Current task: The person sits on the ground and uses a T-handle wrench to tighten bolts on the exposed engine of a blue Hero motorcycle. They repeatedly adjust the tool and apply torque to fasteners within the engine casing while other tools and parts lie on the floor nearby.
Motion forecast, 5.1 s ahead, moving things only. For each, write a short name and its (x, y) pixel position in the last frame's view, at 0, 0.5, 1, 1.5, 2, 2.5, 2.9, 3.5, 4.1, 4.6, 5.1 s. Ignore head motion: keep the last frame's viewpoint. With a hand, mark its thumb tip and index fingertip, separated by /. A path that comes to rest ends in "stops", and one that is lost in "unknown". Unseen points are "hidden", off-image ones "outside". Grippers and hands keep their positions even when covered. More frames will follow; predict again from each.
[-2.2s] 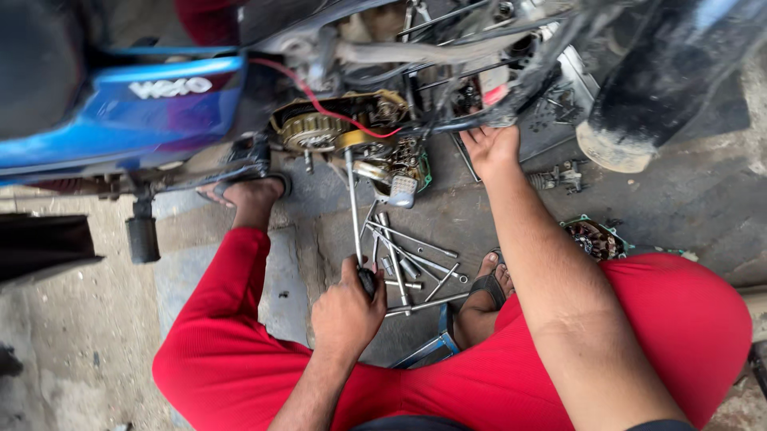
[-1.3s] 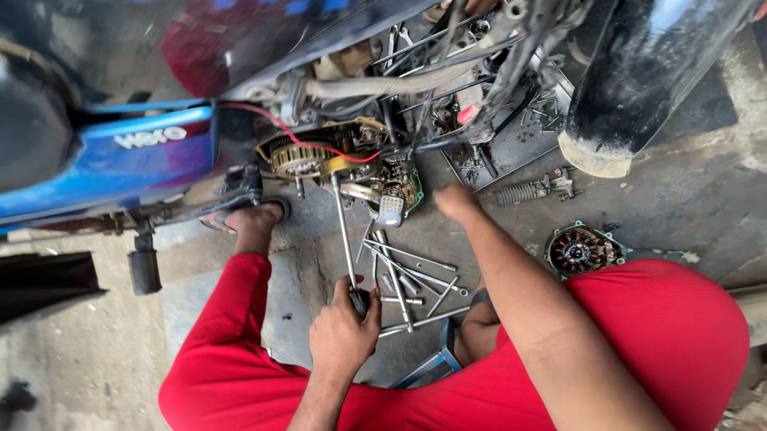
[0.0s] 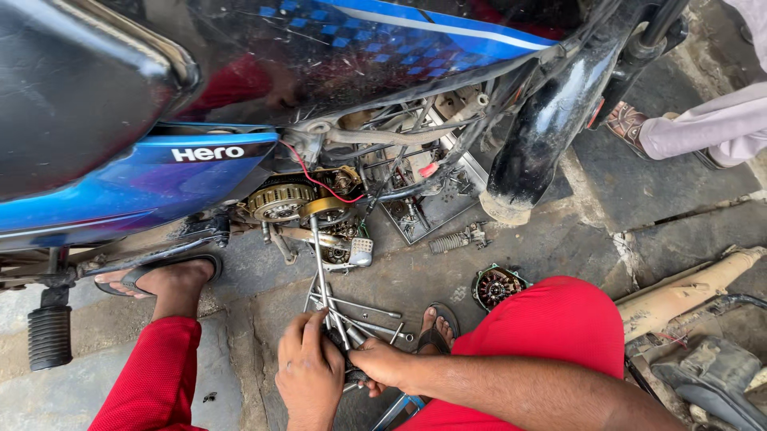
long steel T-handle wrench: (321, 275) (327, 285) (335, 286) (332, 286) (337, 283) (336, 281) (332, 283) (317, 276) (320, 275) (322, 278) (331, 292)
dark cloth rag: (340, 347) (352, 347) (378, 363) hidden hidden hidden hidden (326, 350) (309, 345) (320, 370) (321, 370)
left hand: (324, 332)/(318, 304) (358, 346)/(339, 322) (361, 343)/(350, 348) (351, 352)/(342, 345) (351, 356)/(344, 352) (353, 357)/(346, 352) (347, 354)/(340, 350) (333, 377)/(326, 323) (302, 392)/(298, 378) unknown
right hand: (346, 354)/(351, 374) (360, 334)/(356, 351) (375, 335)/(364, 342) (368, 345)/(350, 347) (371, 355)/(354, 341) (372, 359)/(361, 348) (358, 352)/(349, 340) (334, 351)/(329, 346) (319, 329)/(324, 328) (321, 344)/(326, 350) (323, 357)/(330, 356)

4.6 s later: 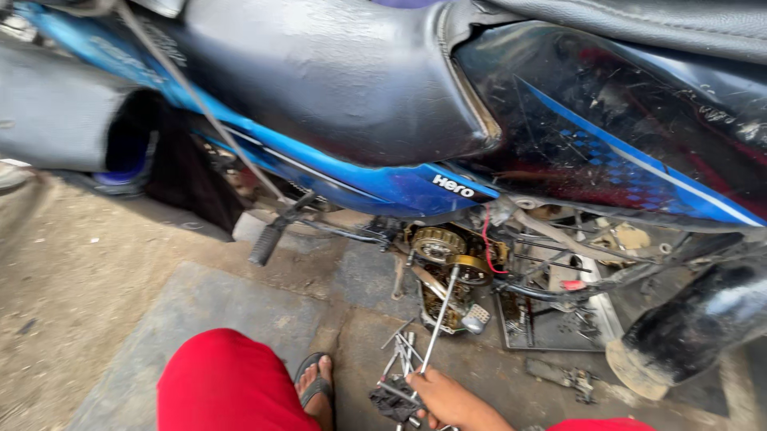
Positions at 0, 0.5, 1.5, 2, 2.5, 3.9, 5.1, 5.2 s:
long steel T-handle wrench: (437, 326) (433, 343) (445, 327) (451, 324) (471, 343) (468, 347) (442, 344) (442, 344)
dark cloth rag: (395, 399) (398, 398) (405, 397) (401, 385) (423, 404) (422, 379) (424, 392) (423, 386)
round brass-coloured engine rotor: (467, 268) (467, 268) (467, 268) (467, 268) (467, 268) (467, 268) (477, 282) (476, 282)
right hand: (409, 377)/(407, 386) (402, 390)/(404, 395) (420, 359)/(433, 379) (424, 360)/(427, 375) (447, 400)/(442, 391) (450, 398)/(450, 390) (419, 390)/(433, 381) (419, 393)/(427, 386)

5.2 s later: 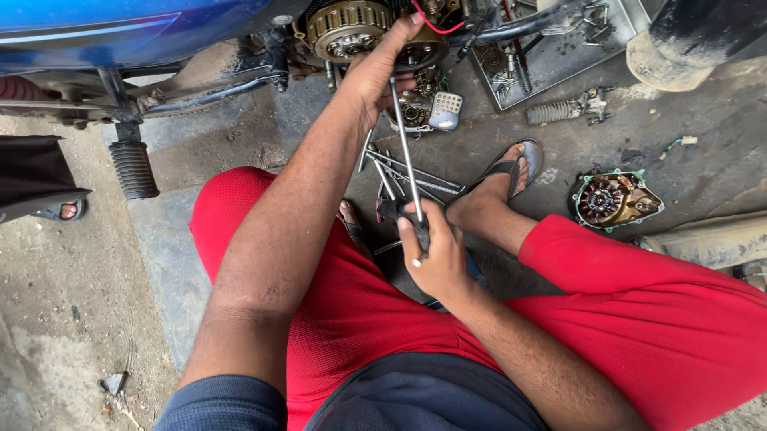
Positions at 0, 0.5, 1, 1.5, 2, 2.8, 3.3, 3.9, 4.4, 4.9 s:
long steel T-handle wrench: (406, 158) (418, 151) (420, 150) (419, 144) (422, 139) (420, 136) (416, 140) (427, 141) (438, 144) (440, 141)
dark cloth rag: (404, 215) (398, 217) (402, 211) (394, 208) (397, 201) (406, 206) (375, 175) (351, 191) (335, 203) (335, 203)
round brass-coloured engine rotor: (418, 47) (421, 48) (421, 42) (419, 33) (402, 51) stops
left hand: (416, 21)/(410, 54) (412, 29)/(412, 60) (419, 9)/(413, 44) outside/(386, 41) (383, 103)/(409, 117) (399, 158)/(424, 199) (369, 139)/(366, 164) (385, 176)/(387, 145) (439, 168)/(431, 134) (440, 140)/(431, 104)
right hand: (402, 225)/(409, 212) (429, 212)/(418, 209) (431, 207)/(419, 201) (426, 193)/(418, 189) (428, 196)/(418, 191) (409, 210)/(412, 192) (393, 217)/(406, 184) (403, 227)/(430, 165) (425, 229)/(433, 174) (427, 227)/(437, 173)

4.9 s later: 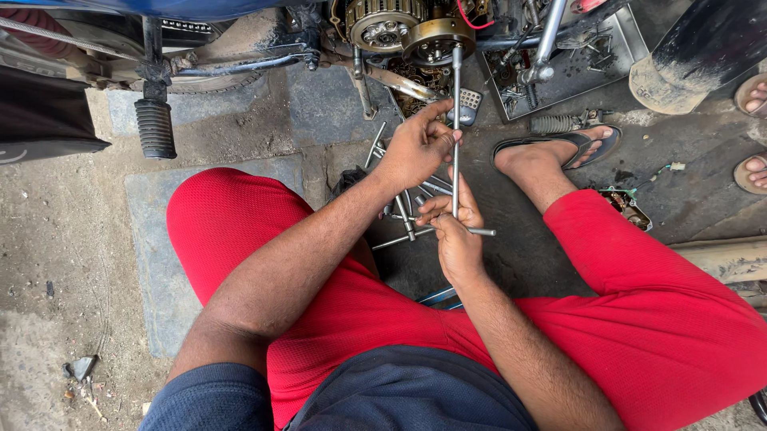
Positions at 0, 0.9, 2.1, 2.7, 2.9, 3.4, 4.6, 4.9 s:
long steel T-handle wrench: (457, 138) (437, 137) (424, 126) (421, 128) (421, 127) (419, 132) (421, 128) (422, 126)
thick steel tube spanner: (551, 29) (551, 29) (551, 29) (550, 21) (570, 50) (533, 220) (477, 227) (484, 228)
left hand: (457, 136)/(451, 103) (442, 123)/(433, 98) (448, 180)/(415, 179) (430, 178)/(413, 192) (427, 176)/(409, 188) (427, 178)/(408, 190) (431, 177)/(412, 188) (428, 175)/(413, 186)
right hand: (436, 219)/(450, 168) (431, 221)/(442, 166) (425, 220)/(429, 207) (517, 51)/(551, 30) (568, 105)/(587, 74) (567, 202)/(579, 215) (501, 206)/(506, 219) (523, 208)/(532, 221)

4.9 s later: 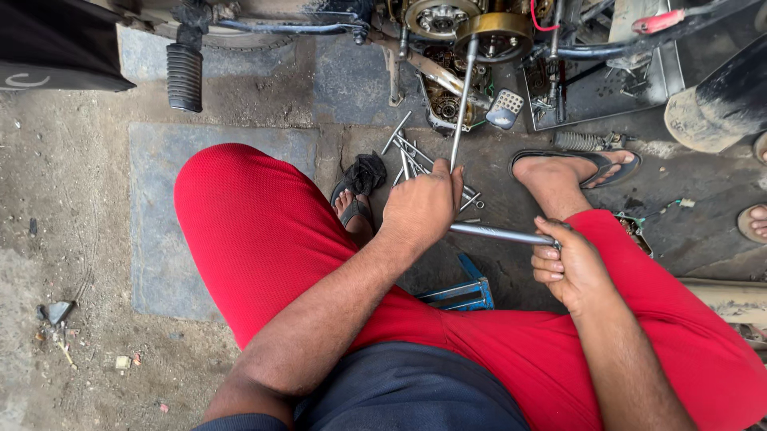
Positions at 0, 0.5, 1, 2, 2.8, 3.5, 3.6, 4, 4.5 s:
long steel T-handle wrench: (460, 122) (465, 128) (463, 126) (479, 132) (467, 142) (467, 142) (468, 144) (471, 141) (467, 135)
thick steel tube spanner: (503, 235) (510, 233) (504, 235) (373, 208) (494, 233) hidden hidden hidden hidden
left hand: (459, 173)/(439, 182) (463, 197)/(444, 214) (455, 195)/(446, 205) (479, 181)/(463, 205) (470, 185)/(451, 211) (472, 177)/(468, 205) (473, 182)/(470, 213) (477, 179)/(470, 207) (482, 183)/(456, 193)
right hand: (542, 221)/(549, 235) (540, 219)/(552, 230) (545, 218)/(552, 237) (378, 276)/(390, 227) (484, 235)/(491, 217) (472, 231)/(479, 197) (473, 232)/(479, 198) (477, 230)/(481, 196) (485, 215)/(461, 202)

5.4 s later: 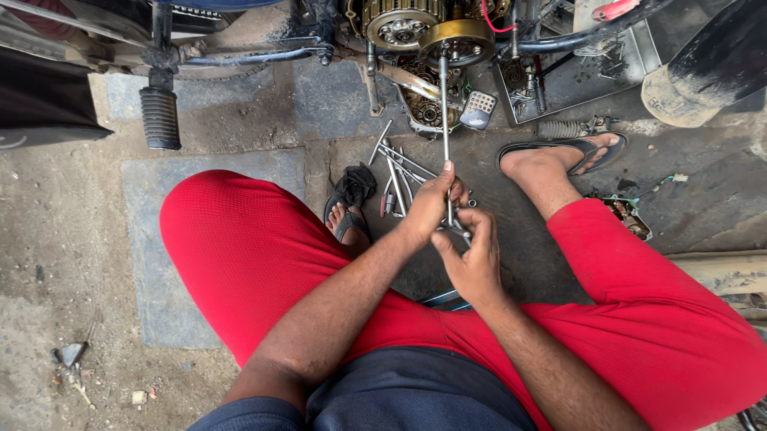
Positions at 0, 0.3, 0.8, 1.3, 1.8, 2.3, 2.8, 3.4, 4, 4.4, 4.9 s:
long steel T-handle wrench: (446, 138) (452, 143) (488, 149) (492, 141) (482, 140) (472, 137) (471, 137) (470, 128) (472, 142) (474, 140) (468, 136)
dark cloth rag: (356, 184) hidden hidden hidden hidden hidden (396, 177) (470, 174) (468, 80) (469, 78) (466, 62)
left hand: (447, 159)/(455, 195) (425, 39)/(418, 65) (444, 26)/(431, 62) (444, 30)/(431, 53) (443, 27)/(430, 60) (398, 112)/(395, 82) (394, 186)/(388, 174) (455, 181)/(458, 173) (482, 7)/(447, 49) (479, 12)/(434, 51) (480, 13)/(469, 51)
right hand: (438, 234)/(462, 213) (453, 202)/(459, 178) (490, 213)/(483, 195) (497, 205)/(485, 186) (476, 204)/(471, 181) (459, 199)/(462, 178) (471, 182)/(474, 163) (463, 193)/(464, 182) (460, 202)/(462, 180) (478, 198)/(464, 178) (465, 192)/(453, 178)

